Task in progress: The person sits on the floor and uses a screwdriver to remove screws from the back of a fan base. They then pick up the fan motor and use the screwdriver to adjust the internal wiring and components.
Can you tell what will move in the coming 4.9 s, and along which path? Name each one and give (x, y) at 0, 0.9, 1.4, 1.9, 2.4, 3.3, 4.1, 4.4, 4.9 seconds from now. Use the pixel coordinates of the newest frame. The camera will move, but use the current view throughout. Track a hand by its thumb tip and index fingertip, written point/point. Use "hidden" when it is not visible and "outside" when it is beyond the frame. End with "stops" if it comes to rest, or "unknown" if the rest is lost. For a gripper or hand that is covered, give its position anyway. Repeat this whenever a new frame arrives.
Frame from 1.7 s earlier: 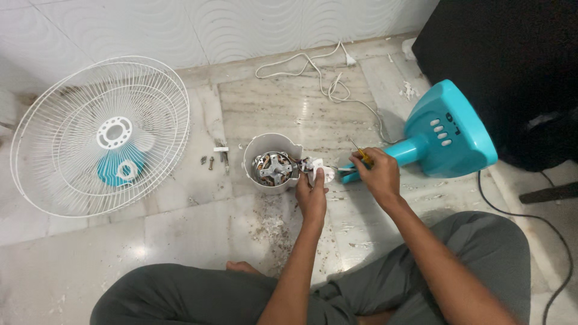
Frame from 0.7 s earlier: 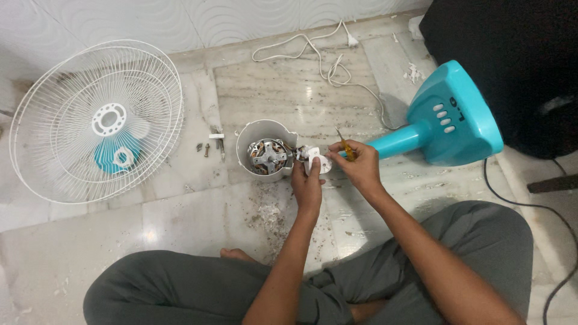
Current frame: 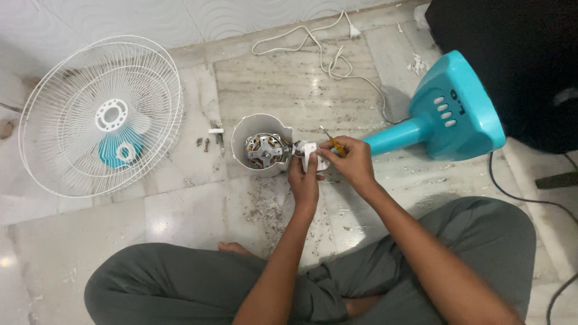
yellow-handled screwdriver: (336, 144) (333, 141) (334, 139) (335, 141) (337, 144) (328, 148) (317, 150) stops

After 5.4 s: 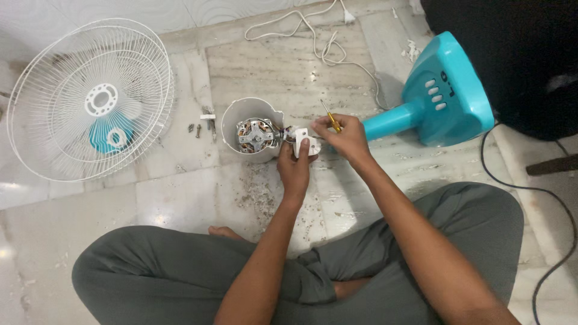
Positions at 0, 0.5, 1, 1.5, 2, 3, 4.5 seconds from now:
yellow-handled screwdriver: (332, 119) (317, 126) (327, 126) (339, 130) (340, 133) (341, 134) (328, 136)
white plastic fan neck bracket: (305, 142) (303, 140) (310, 140) (321, 143) (317, 146) (316, 147) (311, 151)
left hand: (305, 141)/(302, 135) (306, 141)/(305, 136) (317, 144)/(314, 134) (327, 148)/(324, 141) (329, 152)/(318, 137) (328, 154)/(319, 136) (324, 154)/(320, 145)
right hand: (315, 126)/(319, 124) (307, 134)/(305, 129) (316, 134)/(312, 129) (329, 142)/(323, 133) (328, 146)/(320, 135) (327, 154)/(333, 138) (316, 144)/(320, 137)

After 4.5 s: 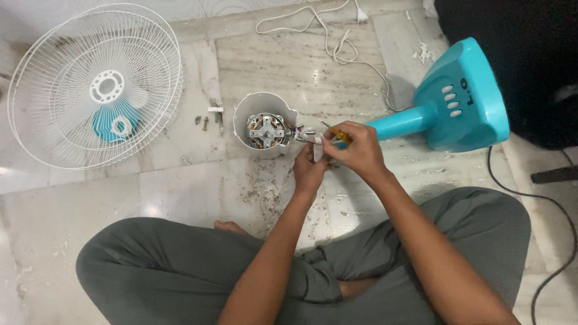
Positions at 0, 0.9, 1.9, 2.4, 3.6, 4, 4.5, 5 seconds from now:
yellow-handled screwdriver: (338, 134) (326, 128) (334, 124) (331, 128) (334, 122) (334, 120) (329, 120) (328, 122)
right hand: (325, 142)/(329, 134) (318, 130)/(319, 123) (322, 129)/(316, 124) (319, 133)/(316, 128) (320, 129)/(321, 130) (320, 127)/(319, 129) (320, 125)/(314, 126) (317, 127)/(312, 128)

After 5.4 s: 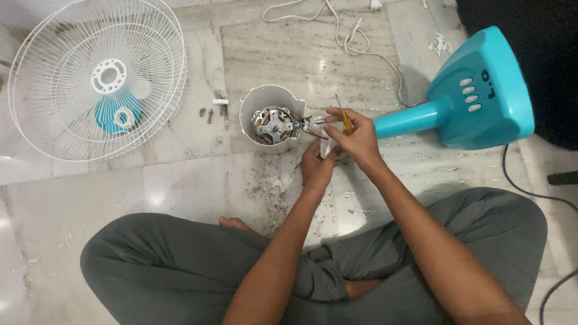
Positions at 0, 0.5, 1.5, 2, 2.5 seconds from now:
yellow-handled screwdriver: (345, 118) (337, 124) (336, 123) (330, 129) (359, 114)
right hand: (326, 126)/(327, 109) (327, 126)/(327, 120) (324, 128)/(329, 121) (334, 132)/(324, 121) (338, 113)/(341, 112)

